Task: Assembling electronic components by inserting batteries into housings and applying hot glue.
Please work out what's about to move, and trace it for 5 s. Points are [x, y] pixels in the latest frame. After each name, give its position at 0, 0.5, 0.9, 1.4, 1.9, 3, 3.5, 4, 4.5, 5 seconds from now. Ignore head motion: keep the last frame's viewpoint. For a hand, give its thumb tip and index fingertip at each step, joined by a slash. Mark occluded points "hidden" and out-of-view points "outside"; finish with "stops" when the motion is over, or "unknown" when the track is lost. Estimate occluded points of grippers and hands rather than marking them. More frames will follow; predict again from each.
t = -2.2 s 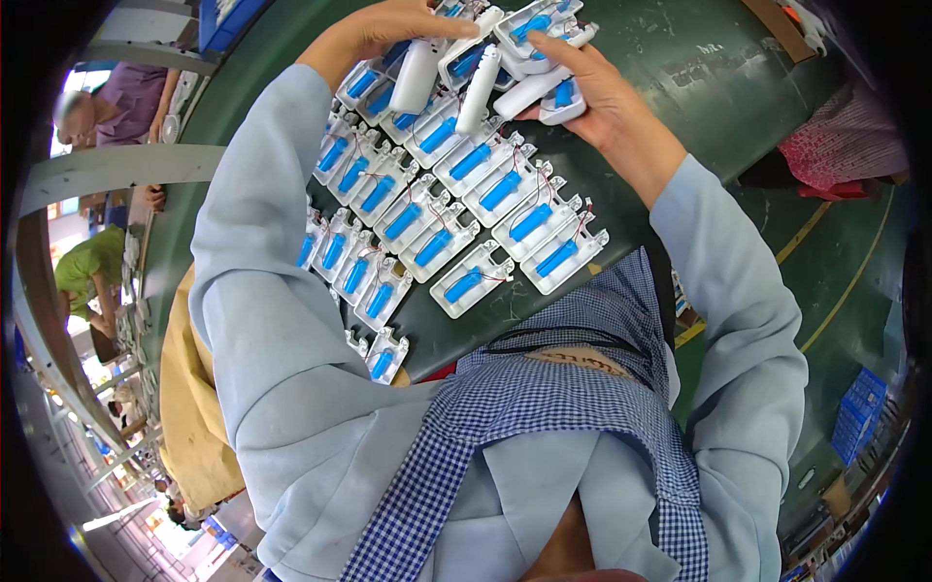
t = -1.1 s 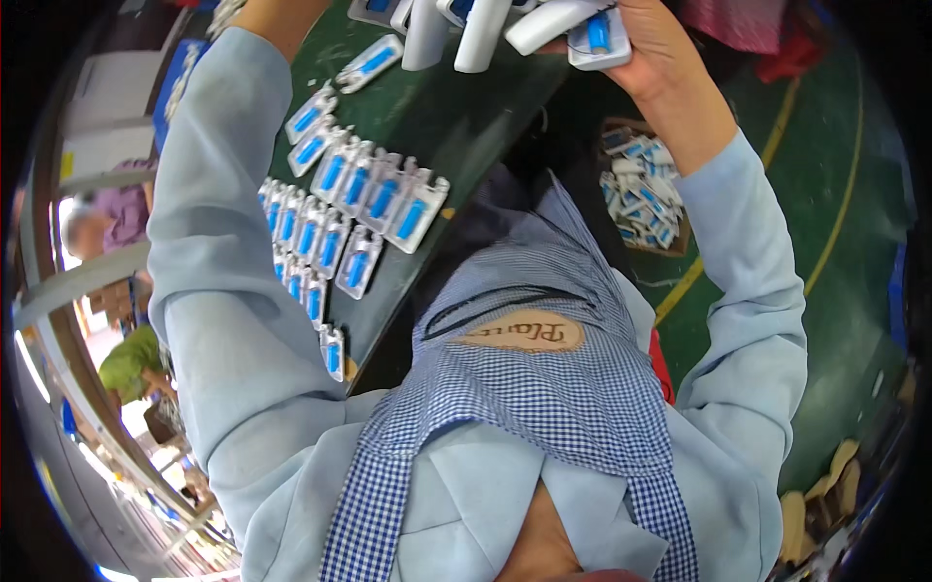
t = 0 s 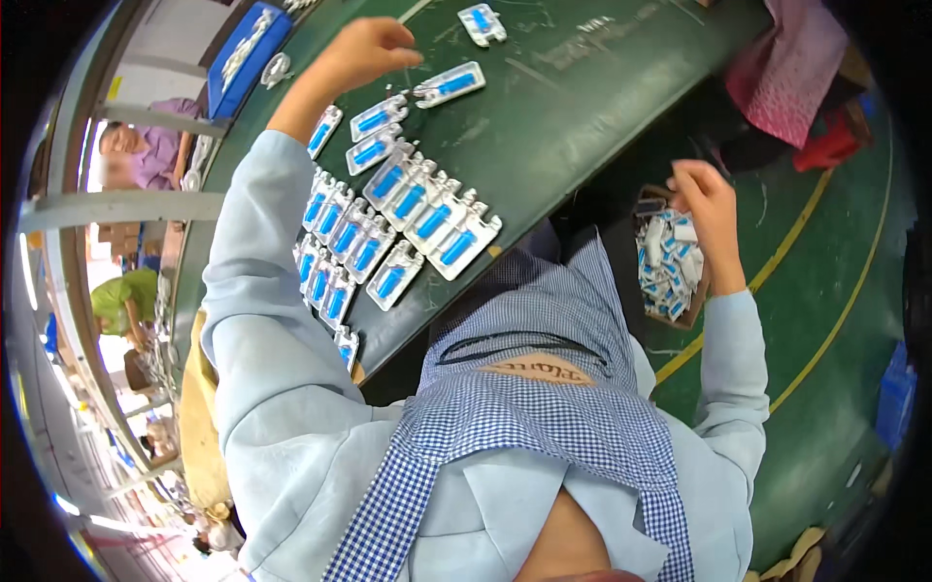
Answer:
white housing with blue battery: [482, 23] [485, 18] [508, 76] [530, 275] [503, 249] [726, 304] hidden hidden hidden hidden
white housing with blue battery: [449, 84] [367, 55] hidden hidden hidden hidden hidden hidden hidden hidden
batch of white housings with blue batteries: [412, 201] [412, 201] [412, 201] [412, 201] [406, 181] [672, 248] [672, 275] stops
long row of white housings with blue batteries: [347, 233] [347, 233] [347, 233] [347, 233] [347, 233] [347, 233] [347, 233] [347, 233] [347, 208] [357, 209]
left hand: [425, 62]/[418, 42] [383, 75]/[375, 57] [340, 134]/[326, 86] [337, 122]/[327, 69] [375, 138]/[384, 78] [695, 279]/[691, 187] [703, 246]/[704, 225] [248, 231]/[227, 205] [288, 210]/[263, 169] [305, 211]/[283, 156]
right hand: [675, 173]/[668, 168] [485, 36]/[493, 5] [536, 96]/[515, 51] [520, 272]/[513, 257] [496, 228]/[494, 225] [711, 287]/[700, 267] [685, 271]/[681, 273] [532, 275]/[520, 244] [403, 324]/[353, 282] [389, 305]/[341, 261]

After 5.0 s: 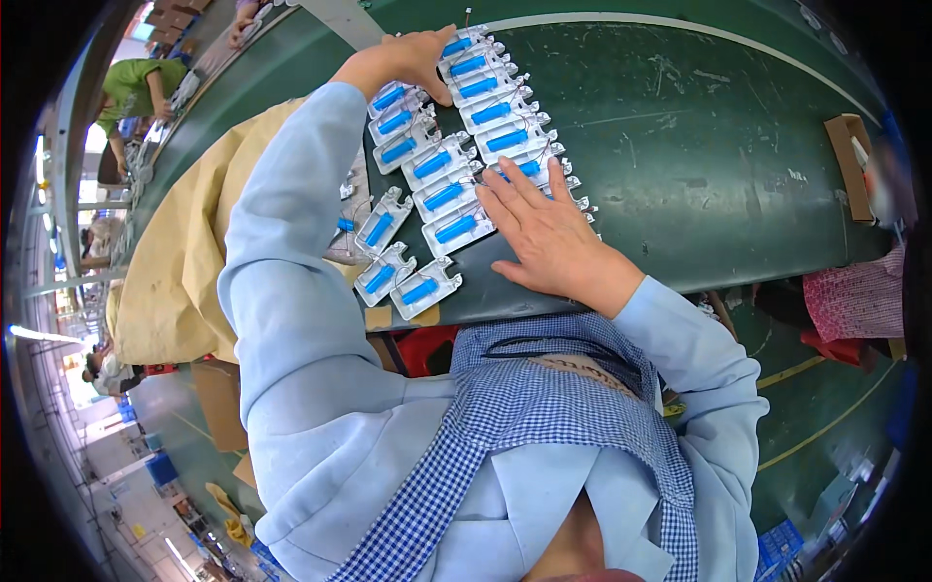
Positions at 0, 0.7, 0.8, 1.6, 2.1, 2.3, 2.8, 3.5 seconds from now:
long row of white housings with blue batteries: [510, 141] [578, 139] [588, 139] [606, 134] [717, 129] [764, 138] [822, 158] [830, 170]
left hand: [440, 100]/[451, 29] [507, 100]/[509, 19] [528, 84]/[505, 15] [541, 23]/[518, 22] [675, 27]/[647, 17] [733, 43]/[708, 30] [766, 65]/[742, 48] [763, 145]/[769, 109]
right hand: [501, 264]/[485, 189] [574, 245]/[565, 174] [592, 245]/[584, 175] [563, 228]/[564, 161] [671, 200]/[681, 141] [724, 196]/[733, 146] [756, 201]/[768, 159] [790, 202]/[797, 171]

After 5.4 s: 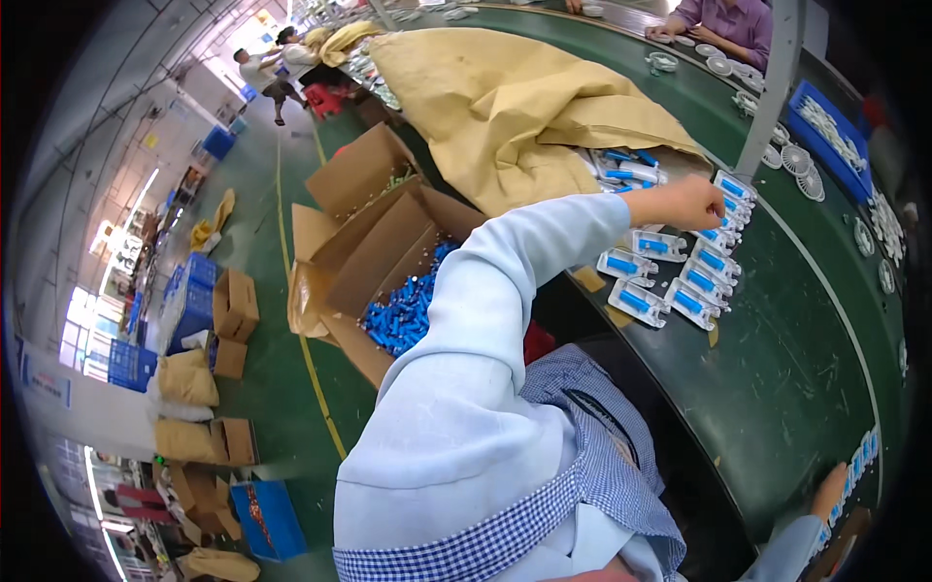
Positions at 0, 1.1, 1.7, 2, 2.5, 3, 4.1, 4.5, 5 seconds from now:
short row of white housings with blue batteries: [714, 255] [714, 255] [720, 241] [721, 241] [719, 247] [758, 298] [836, 499] stops
white housing with blue battery: hidden hidden hidden hidden hidden hidden [782, 334] [783, 340] [733, 218]
left hand: [717, 227]/[718, 220] [729, 189]/[731, 181] [712, 204]/[717, 175] [723, 207]/[729, 178] [720, 207]/[726, 182] [765, 255]/[770, 228] [857, 415]/[868, 404] [767, 334]/[800, 328] [714, 224]/[724, 206]
right hand: [839, 470]/[845, 462] [695, 417]/[707, 386] [677, 301]/[689, 265] [679, 296]/[692, 262] [676, 300]/[689, 264] [718, 361]/[733, 324] [786, 542]/[806, 513] [774, 463]/[791, 433] [614, 313]/[637, 263]

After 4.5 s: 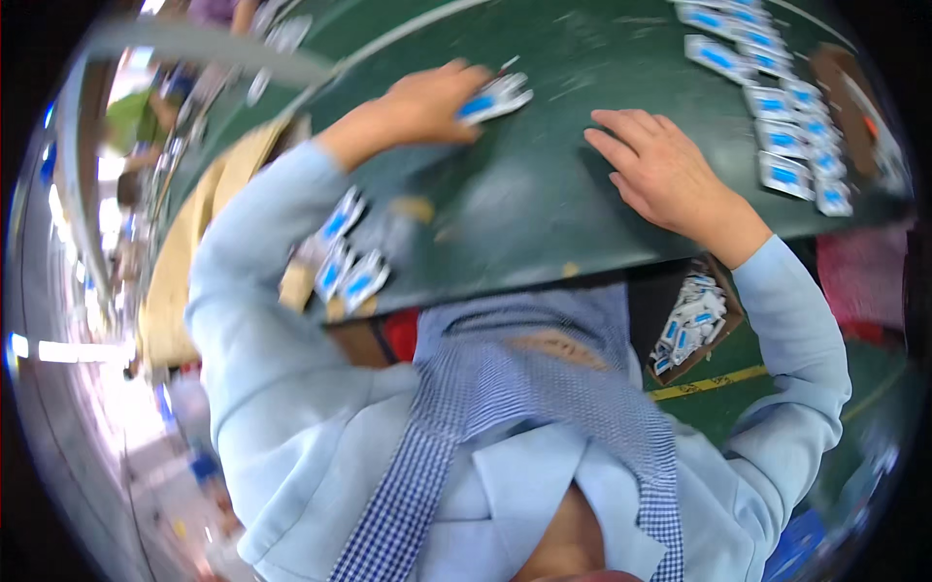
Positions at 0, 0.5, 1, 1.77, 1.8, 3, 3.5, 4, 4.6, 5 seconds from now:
white housing with blue battery: [491, 100] [332, 131] [278, 202] [551, 49] [573, 47] [678, 79] [717, 107] [753, 99] [762, 95] [761, 94]
three white housings with blue batteries: [347, 259] [345, 252] [364, 232] [657, 120] [667, 117] [714, 147] [752, 174] [773, 164] [778, 160] [786, 158]
left hand: [467, 127]/[487, 72] [327, 161]/[320, 137] [290, 225]/[273, 205] [541, 74]/[522, 47] [565, 73]/[545, 44] [651, 118]/[675, 61] [695, 131]/[710, 92] [747, 147]/[728, 64] [759, 188]/[766, 95] [740, 91]/[716, 20]
right hand: [630, 176]/[597, 142] [373, 304]/[330, 270] [362, 280]/[339, 263] [653, 177]/[635, 140] [666, 174]/[649, 137] [673, 171]/[753, 148] [718, 185]/[801, 188] [811, 187]/[850, 218] [822, 162]/[851, 179] [776, 203]/[843, 213]

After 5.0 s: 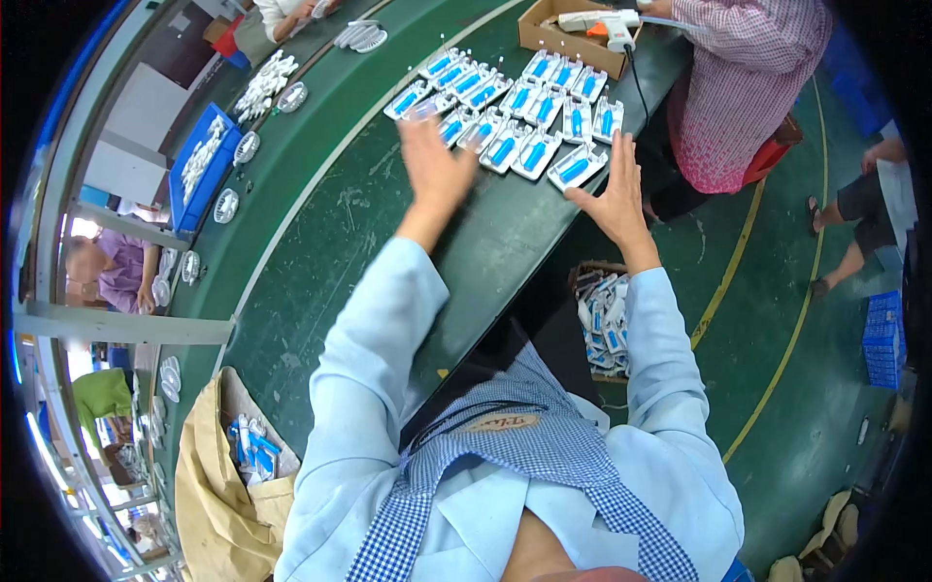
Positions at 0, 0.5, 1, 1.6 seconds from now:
left hand: [477, 144]/[426, 110] [450, 87]/[411, 92] [468, 89]/[424, 44] [485, 98]/[453, 49]
right hand: [565, 189]/[620, 129] [559, 189]/[601, 117] [608, 129]/[636, 100] [591, 145]/[626, 99]

